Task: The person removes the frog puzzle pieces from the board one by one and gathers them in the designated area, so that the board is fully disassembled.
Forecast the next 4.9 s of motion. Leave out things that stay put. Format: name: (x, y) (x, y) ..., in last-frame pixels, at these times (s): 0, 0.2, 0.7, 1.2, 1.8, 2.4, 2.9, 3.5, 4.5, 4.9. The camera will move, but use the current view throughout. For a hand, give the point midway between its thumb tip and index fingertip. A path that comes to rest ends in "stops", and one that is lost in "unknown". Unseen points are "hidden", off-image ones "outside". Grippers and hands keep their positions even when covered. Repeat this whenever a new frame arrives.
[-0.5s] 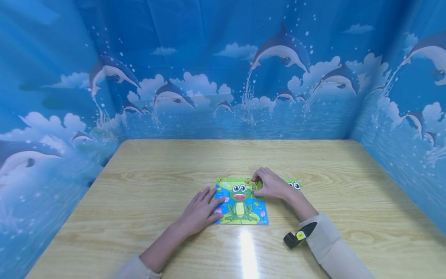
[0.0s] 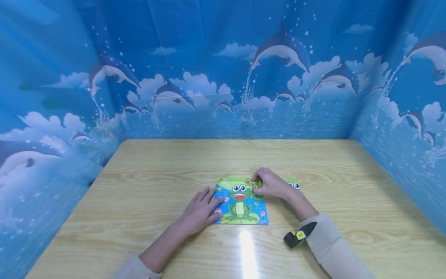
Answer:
green tree corner puzzle piece: (255, 184) (255, 184) (255, 185) (255, 185) (258, 183) (289, 179) (307, 183) (312, 186) stops
right hand: (252, 187) (252, 187) (253, 188) (252, 187) (260, 181) (290, 178) (309, 181) (315, 185) (312, 185) (312, 182)

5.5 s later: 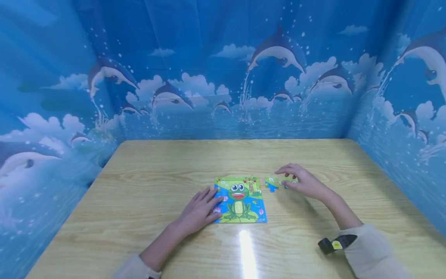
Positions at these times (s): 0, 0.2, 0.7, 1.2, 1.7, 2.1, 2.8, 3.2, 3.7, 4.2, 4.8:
blue puzzle piece with pink lotus: (224, 197) (224, 197) (224, 197) (224, 197) (223, 196) (223, 197) (223, 196) (223, 196) (223, 197) (224, 196) (240, 191)
right hand: (279, 178) (263, 179) (236, 185) (227, 194) (225, 198) (225, 198) (226, 197) (227, 195) (227, 196) (229, 194) (245, 188)

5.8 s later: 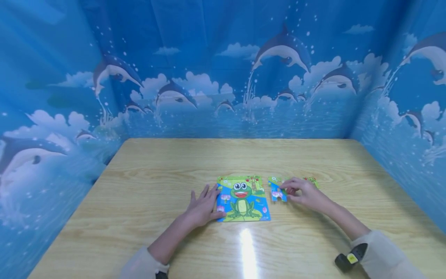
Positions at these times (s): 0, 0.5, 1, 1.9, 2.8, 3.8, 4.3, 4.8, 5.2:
right hand: (284, 193) (283, 196) (282, 197) (282, 196) (255, 187) (244, 194) (242, 196) (242, 195) (243, 192)

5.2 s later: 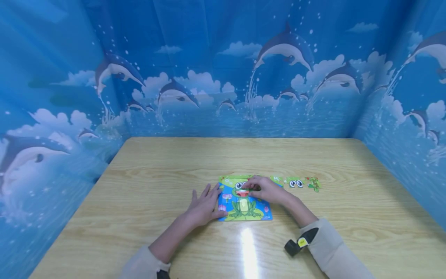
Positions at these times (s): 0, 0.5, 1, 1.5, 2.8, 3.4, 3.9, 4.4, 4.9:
frog mouth puzzle piece: (242, 196) (243, 196) (243, 196) (243, 195) (244, 194) (257, 189) (283, 191) (298, 193) (301, 198)
right hand: (245, 192) (244, 192) (244, 192) (244, 191) (246, 189) (258, 184) (284, 184) (300, 188) (303, 193)

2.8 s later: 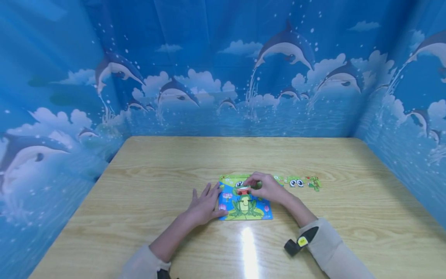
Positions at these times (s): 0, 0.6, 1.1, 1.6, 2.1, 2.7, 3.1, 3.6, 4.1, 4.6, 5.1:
frog mouth puzzle piece: (244, 193) (258, 188) (283, 191) (299, 193) (301, 197) (302, 197) (302, 197) (302, 197) (301, 200) (301, 200) hidden
right hand: (246, 189) (258, 183) (285, 184) (300, 188) (303, 193) (303, 192) (303, 193) (303, 192) (285, 183) (262, 185) (258, 191)

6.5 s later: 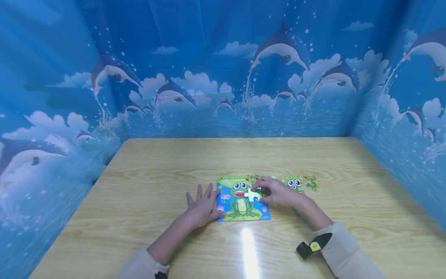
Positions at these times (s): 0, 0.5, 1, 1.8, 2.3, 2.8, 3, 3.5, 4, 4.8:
blue and green pond puzzle piece: (254, 195) (255, 195) (256, 195) (256, 196) (256, 196) (260, 193) (267, 190) (293, 189) (309, 190) (317, 197)
right hand: (254, 196) (255, 196) (255, 196) (255, 196) (254, 196) (259, 191) (268, 190) (292, 188) (309, 189) (319, 197)

